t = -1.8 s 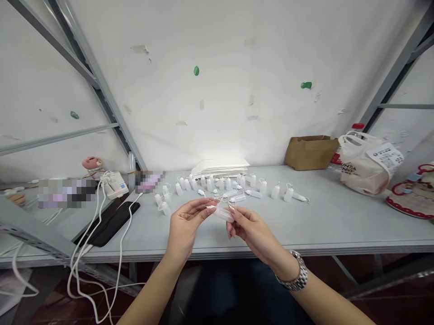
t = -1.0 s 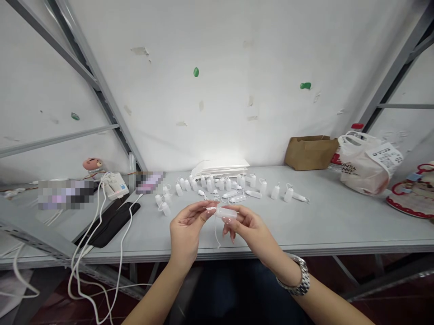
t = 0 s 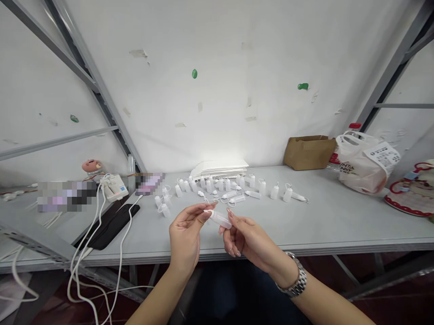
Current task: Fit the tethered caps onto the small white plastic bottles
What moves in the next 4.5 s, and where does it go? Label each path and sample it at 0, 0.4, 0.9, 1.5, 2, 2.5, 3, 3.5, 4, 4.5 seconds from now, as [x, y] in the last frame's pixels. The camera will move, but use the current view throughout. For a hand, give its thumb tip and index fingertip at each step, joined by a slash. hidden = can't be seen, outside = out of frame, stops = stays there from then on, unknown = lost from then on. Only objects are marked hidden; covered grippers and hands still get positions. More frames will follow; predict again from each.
small white plastic bottle: [222, 220] [222, 219] [224, 217] [223, 227] [237, 204] [239, 202] [237, 217] stops
white tethered cap: [210, 213] [210, 212] [213, 213] [213, 216] [226, 197] [228, 196] [224, 217] stops
left hand: [208, 210]/[204, 206] [208, 209]/[203, 205] [211, 210]/[206, 208] [212, 210]/[208, 206] [207, 204]/[215, 203] [222, 219]/[225, 219] [213, 210]/[217, 206] stops
right hand: [230, 209]/[219, 234] [222, 227]/[222, 218] [227, 222]/[221, 214] [227, 222]/[226, 239] [237, 209]/[236, 207] [241, 209]/[239, 204] [248, 223]/[240, 213] [247, 222]/[238, 214] stops

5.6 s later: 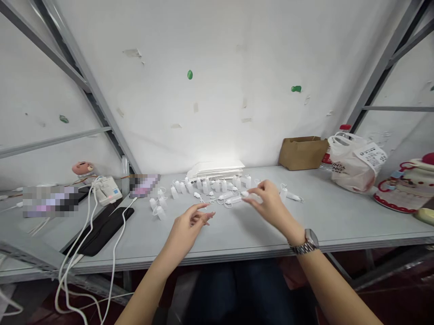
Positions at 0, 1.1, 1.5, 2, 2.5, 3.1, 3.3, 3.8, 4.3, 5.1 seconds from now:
small white plastic bottle: [254, 197] hidden hidden hidden [271, 198] stops
white tethered cap: [245, 194] hidden hidden hidden hidden [272, 189] stops
small white plastic bottle: hidden hidden hidden hidden [241, 166] [227, 212] [224, 215] [225, 212] [224, 216] [221, 219]
white tethered cap: hidden hidden hidden hidden [198, 195] [209, 206] [210, 207] [213, 208] [214, 209] [212, 214]
left hand: [211, 213]/[210, 206] [205, 209]/[206, 208] [198, 215]/[198, 213] [203, 197]/[200, 199] [200, 195]/[198, 198] [208, 206]/[210, 200] [208, 206]/[211, 200] [211, 208]/[213, 203] [211, 208]/[213, 205] [212, 207]/[216, 208]
right hand: [246, 199]/[248, 195] [256, 172]/[258, 171] [241, 173]/[243, 171] [236, 175]/[238, 172] [240, 168]/[242, 168] [227, 218]/[227, 214] [225, 222]/[224, 216] [227, 217]/[225, 212] [225, 222]/[224, 216] [222, 224]/[219, 218]

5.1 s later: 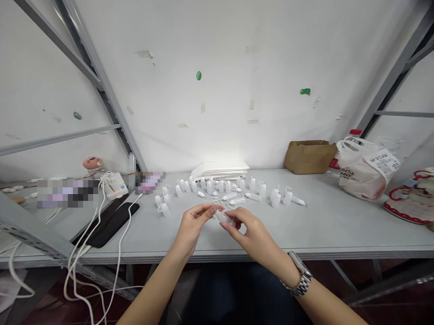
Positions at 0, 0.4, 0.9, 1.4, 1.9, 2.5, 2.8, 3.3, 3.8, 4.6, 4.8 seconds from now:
left hand: [216, 207]/[220, 208] [216, 208]/[213, 205] [214, 209]/[214, 211] [217, 212]/[214, 208] [215, 210]/[208, 205] [213, 207]/[216, 204] [216, 209]/[213, 201] [220, 212]/[219, 208] [212, 207]/[211, 201] [209, 211]/[207, 204] [211, 212]/[210, 206]
right hand: [226, 224]/[223, 218] [225, 225]/[223, 216] [228, 224]/[223, 213] [230, 224]/[224, 212] [230, 225]/[224, 212] [228, 225]/[224, 212] [227, 227]/[224, 212] [223, 225]/[222, 229] [225, 231]/[222, 219] [226, 223]/[224, 233] [229, 218]/[230, 234]

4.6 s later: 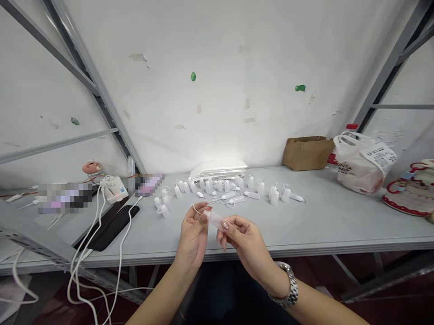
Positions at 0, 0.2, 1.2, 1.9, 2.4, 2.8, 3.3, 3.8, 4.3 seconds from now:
white tethered cap: [206, 214] [207, 214] [213, 213] [208, 209] [213, 212] stops
left hand: [206, 211]/[204, 204] [209, 212]/[207, 205] [211, 210]/[213, 207] [210, 205]/[210, 202] [211, 208]/[212, 208] [214, 209]/[220, 210] [213, 207]/[220, 210] [210, 207]/[217, 208] [214, 208]/[222, 206]
right hand: [223, 222]/[222, 232] [226, 217]/[227, 232] [217, 227]/[217, 232] [214, 224]/[213, 223] [216, 227]/[213, 220] [223, 229]/[217, 219] [223, 216]/[223, 236] [222, 230]/[216, 215] [223, 228]/[219, 212]

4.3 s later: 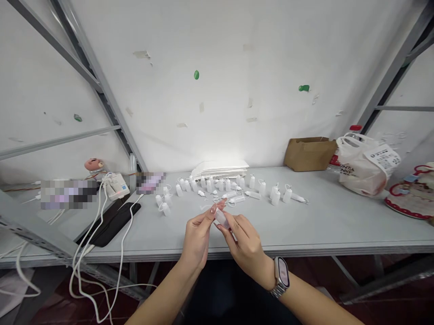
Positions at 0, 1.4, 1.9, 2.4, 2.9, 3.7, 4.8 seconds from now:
right hand: [224, 227]/[221, 211] [218, 221]/[215, 217] [224, 223]/[218, 223] [222, 222]/[221, 229] [227, 213]/[223, 228] [229, 230]/[220, 216] [221, 217]/[215, 226]

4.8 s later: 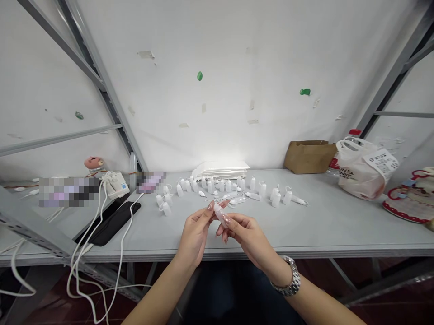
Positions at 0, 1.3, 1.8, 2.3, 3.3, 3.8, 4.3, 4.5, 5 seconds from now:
small white plastic bottle: [221, 214] [225, 220] [221, 218] [222, 222] [227, 225] [224, 224] [252, 188] [250, 188] [248, 189]
white tethered cap: [216, 206] [217, 207] [215, 210] [215, 213] [215, 215] [213, 216] hidden hidden hidden
left hand: [213, 203]/[225, 210] [214, 202]/[235, 213] [213, 204]/[222, 207] [213, 208]/[221, 211] [218, 214]/[221, 211] [217, 217]/[221, 214] [201, 197]/[209, 192] [200, 197]/[207, 197] [200, 198]/[202, 198]
right hand: [224, 217]/[217, 226] [230, 215]/[225, 235] [219, 224]/[217, 217] [223, 227]/[215, 223] [227, 232]/[224, 215] [225, 223]/[219, 230] [261, 187]/[251, 198] [259, 187]/[247, 197] [255, 190]/[245, 201]

